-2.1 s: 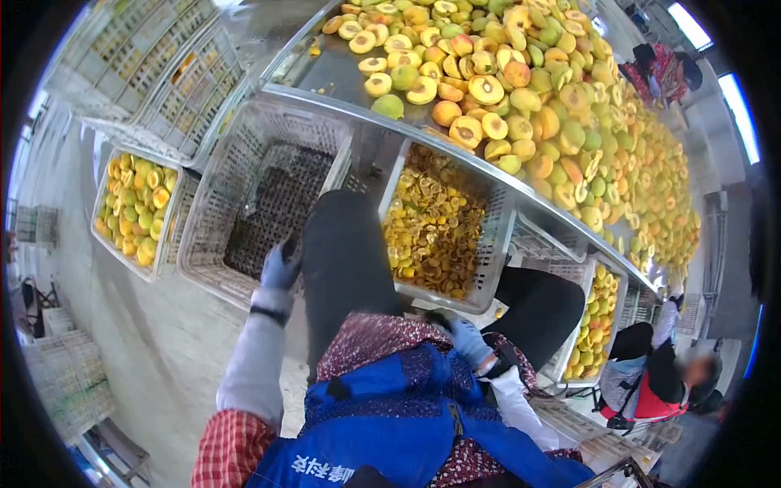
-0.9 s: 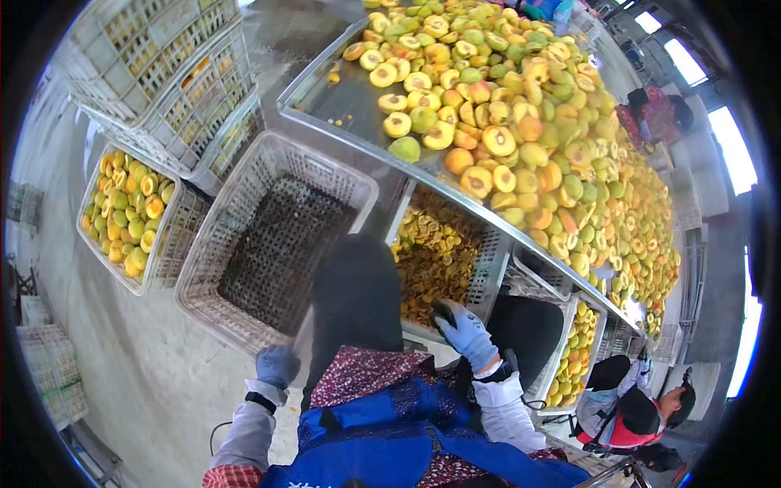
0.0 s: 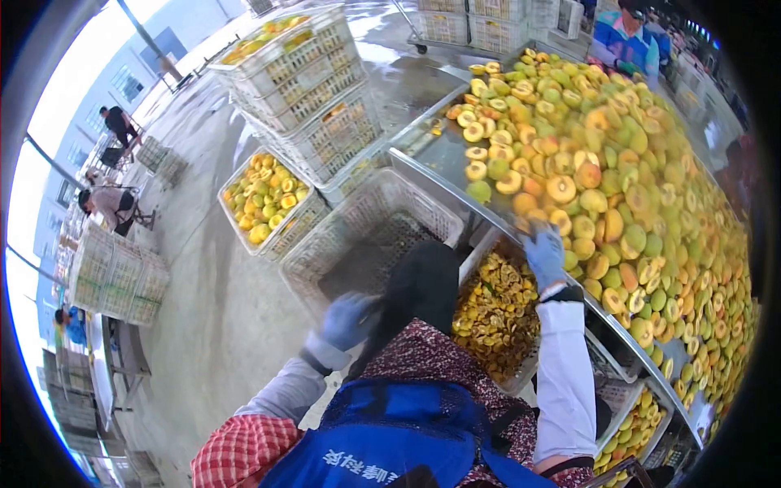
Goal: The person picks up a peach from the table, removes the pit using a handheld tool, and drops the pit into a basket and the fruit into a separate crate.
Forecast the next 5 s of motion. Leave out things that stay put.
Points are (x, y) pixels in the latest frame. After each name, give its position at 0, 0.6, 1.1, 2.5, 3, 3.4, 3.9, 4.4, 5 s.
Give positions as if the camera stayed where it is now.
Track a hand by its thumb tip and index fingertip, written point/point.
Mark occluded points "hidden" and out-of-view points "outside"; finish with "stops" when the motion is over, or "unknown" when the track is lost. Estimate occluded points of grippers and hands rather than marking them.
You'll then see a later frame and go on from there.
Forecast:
wooden-handled pitting tool: hidden (500, 360) (541, 322) (493, 353) (495, 359) (500, 360) (491, 362) (528, 366) (493, 366)
green-skinned peach half: (478, 192) (483, 187) (506, 281) (489, 327) (487, 341) (490, 339) (492, 342) (480, 358) (485, 351)
left hand: (378, 313)/(382, 299) (495, 194)/(479, 185) (525, 266)/(528, 254) (503, 317)/(509, 314) (500, 328)/(508, 326) (496, 333)/(505, 331) (506, 333)/(512, 331) (506, 348)/(514, 347) (497, 339)/(506, 337)
right hand: (522, 237)/(531, 220) (507, 365)/(498, 360) (553, 327)/(533, 321) (482, 372)/(500, 350) (481, 378)/(498, 366) (481, 378)/(509, 358) (480, 378)/(497, 359) (508, 371)/(530, 354) (482, 383)/(500, 366)

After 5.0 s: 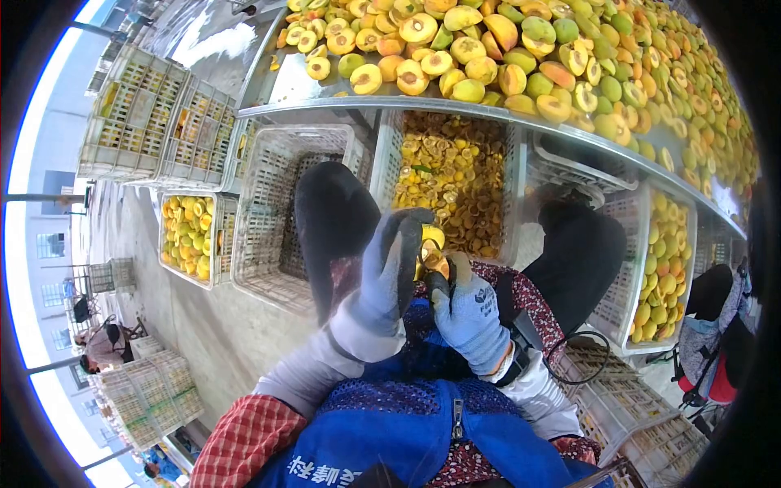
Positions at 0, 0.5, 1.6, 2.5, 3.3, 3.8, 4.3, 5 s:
wooden-handled pitting tool: (436, 260) (441, 266) (467, 258) (441, 211) (457, 277) (453, 251) (490, 200) (445, 243)
green-skinned peach half: (428, 243) (431, 233) (267, 195) hidden hidden hidden hidden hidden
yellow peach half: (366, 79) (366, 79) (366, 79) (426, 209) (436, 236) (357, 192) (306, 166) (306, 166)
orange-yellow peach half: (412, 78) (412, 78) (412, 78) (412, 78) (412, 78) (412, 78) (421, 99) (435, 224)
left hand: (408, 228)/(425, 218) (449, 237)/(460, 213) (278, 179)/(258, 166) (418, 171)/(432, 174) (432, 208)/(450, 208) (359, 105)/(347, 101) (447, 118)/(415, 88) (407, 198)/(426, 190)
right hand: (435, 287)/(444, 255) (452, 269)/(432, 273) (481, 237)/(455, 259) (443, 234)/(455, 220) (474, 257)/(446, 293) (466, 228)/(443, 251) (478, 204)/(483, 197) (443, 264)/(457, 249)

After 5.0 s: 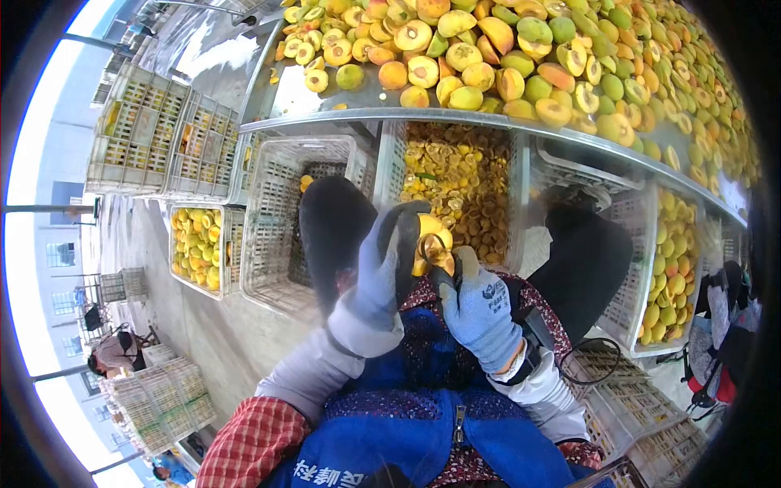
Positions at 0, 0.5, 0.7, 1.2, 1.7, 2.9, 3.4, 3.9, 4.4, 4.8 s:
wooden-handled pitting tool: (442, 259) (444, 269) (448, 271) (451, 278) (452, 295) (482, 220) (458, 239) (458, 260) (451, 268) (452, 281)
orange-yellow peach half: (430, 242) (424, 246) (428, 244) (434, 248) (455, 254) hidden hidden hidden hidden hidden
orange peach half: (393, 74) (393, 74) (393, 74) (393, 74) (393, 74) (400, 104) (451, 212) (447, 238) (444, 235) (446, 246)
left hand: (400, 217)/(421, 206) (422, 238)/(424, 219) (435, 240)/(437, 225) (445, 243)/(446, 225) (459, 241)/(470, 237) (388, 89)/(395, 93) (432, 200)/(446, 191) (433, 233)/(445, 211) (466, 234)/(468, 219) (446, 217)/(459, 236)
right hand: (439, 279)/(453, 264) (439, 292)/(455, 254) (443, 292)/(459, 253) (446, 299)/(459, 260) (464, 278)/(436, 308) (487, 217)/(466, 229) (452, 267)/(471, 226) (449, 285)/(463, 250) (460, 277)/(440, 274) (461, 267)/(442, 297)

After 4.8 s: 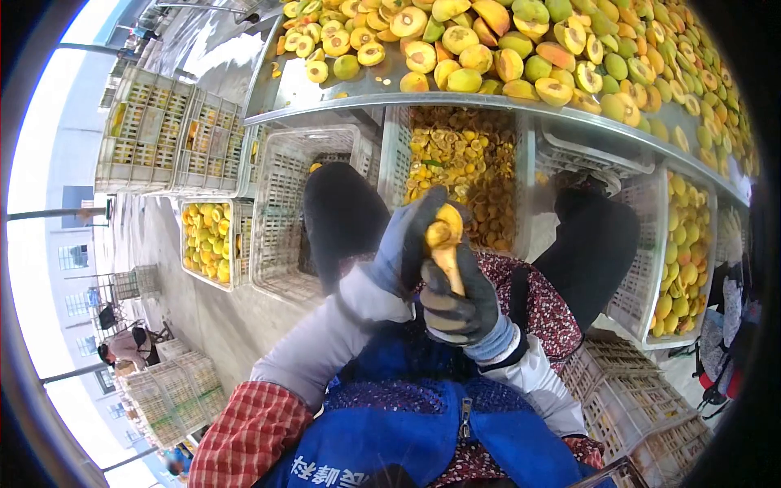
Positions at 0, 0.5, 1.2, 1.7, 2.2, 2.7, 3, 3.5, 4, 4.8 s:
wooden-handled pitting tool: (448, 262) (458, 238) (451, 172) (440, 222) (449, 236) (450, 255) (471, 237) (457, 229) (493, 165) (433, 239)
orange peach half: (442, 227) (297, 180) hidden hidden hidden hidden hidden hidden hidden hidden
green-skinned peach half: (347, 67) (347, 67) (412, 149) (428, 196) (434, 205) (453, 207) (417, 204) hidden hidden hidden
yellow peach half: (371, 54) (371, 54) (371, 54) (371, 54) (371, 54) (371, 54) (371, 54) (371, 54) (440, 129) (425, 214)
left hand: (441, 196)/(456, 217) (305, 136)/(299, 130) (391, 124)/(414, 113) (420, 179)/(428, 168) (432, 194)/(435, 174) (461, 194)/(476, 183) (397, 171)/(421, 179) (351, 83)/(342, 82) (433, 149)/(442, 106) (400, 200)/(417, 185)
right hand: (459, 249)/(437, 279) (470, 217)/(445, 242) (457, 195)/(455, 180) (436, 253)/(454, 210) (443, 263)/(457, 220) (466, 234)/(437, 264) (484, 217)/(467, 250) (467, 211)/(446, 234) (495, 171)/(477, 186) (430, 263)/(441, 242)

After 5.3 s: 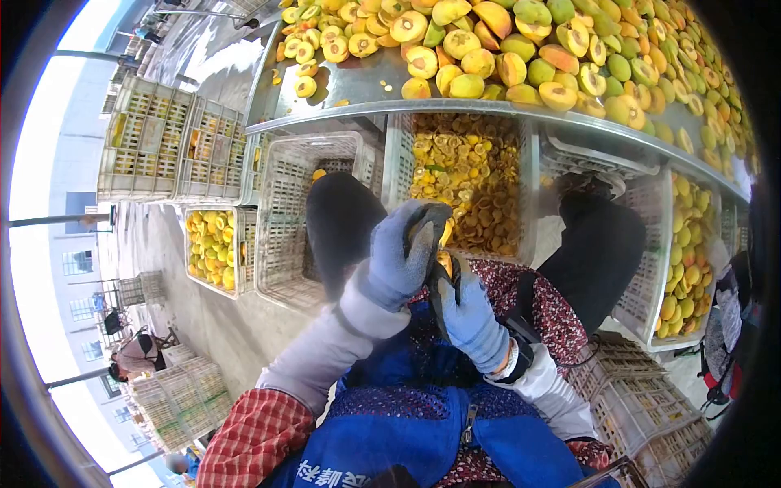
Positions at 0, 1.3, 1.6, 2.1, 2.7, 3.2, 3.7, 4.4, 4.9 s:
wooden-handled pitting tool: (444, 261) (461, 266) (452, 248) (458, 197) (440, 244) (440, 263) (448, 262) (488, 219) (446, 262)
yellow peach half: (439, 232) (297, 210) hidden hidden hidden hidden hidden hidden hidden
yellow peach half: (305, 87) (305, 87) (305, 87) (389, 135) (428, 218) (433, 233) (440, 228) (426, 238) (437, 241)
left hand: (431, 225)/(438, 208) (301, 210)/(291, 195) (298, 97)/(289, 98) (391, 133)/(382, 112) (405, 209)/(422, 194) (419, 224)/(429, 211) (427, 229)/(434, 204) (414, 210)/(441, 214) (420, 222)/(433, 215)
right hand: (435, 291)/(440, 261) (472, 242)/(451, 262) (466, 226)/(433, 253) (455, 208)/(446, 211) (436, 270)/(454, 232) (432, 285)/(443, 250) (439, 288)/(451, 250) (466, 248)/(477, 212) (442, 285)/(456, 261)

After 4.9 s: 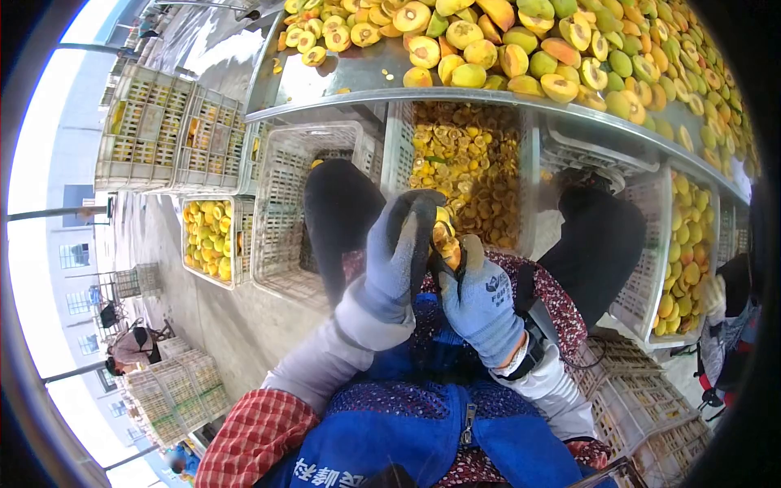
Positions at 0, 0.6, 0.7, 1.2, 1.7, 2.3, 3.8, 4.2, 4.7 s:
wooden-handled pitting tool: (448, 248) (458, 254) (455, 255) (461, 256) (458, 261) (452, 257) (501, 200) (462, 201) (450, 236)
orange-yellow peach half: (417, 78) (417, 78) (417, 78) (417, 78) (417, 78) (417, 78) (415, 57) (449, 175) (446, 214)
left hand: (422, 204)/(435, 199) (432, 218)/(440, 198) (430, 219)/(437, 199) (462, 220)/(470, 208) (451, 226)/(461, 216) (453, 225)/(465, 221) (424, 78)/(413, 50) (440, 165)/(463, 150) (427, 203)/(447, 182)
right hand: (443, 271)/(458, 247) (447, 273)/(462, 237) (447, 276)/(459, 239) (451, 276)/(442, 260) (455, 261)/(441, 277) (453, 265)/(435, 277) (497, 201)/(483, 204) (465, 229)/(475, 199) (454, 256)/(449, 249)

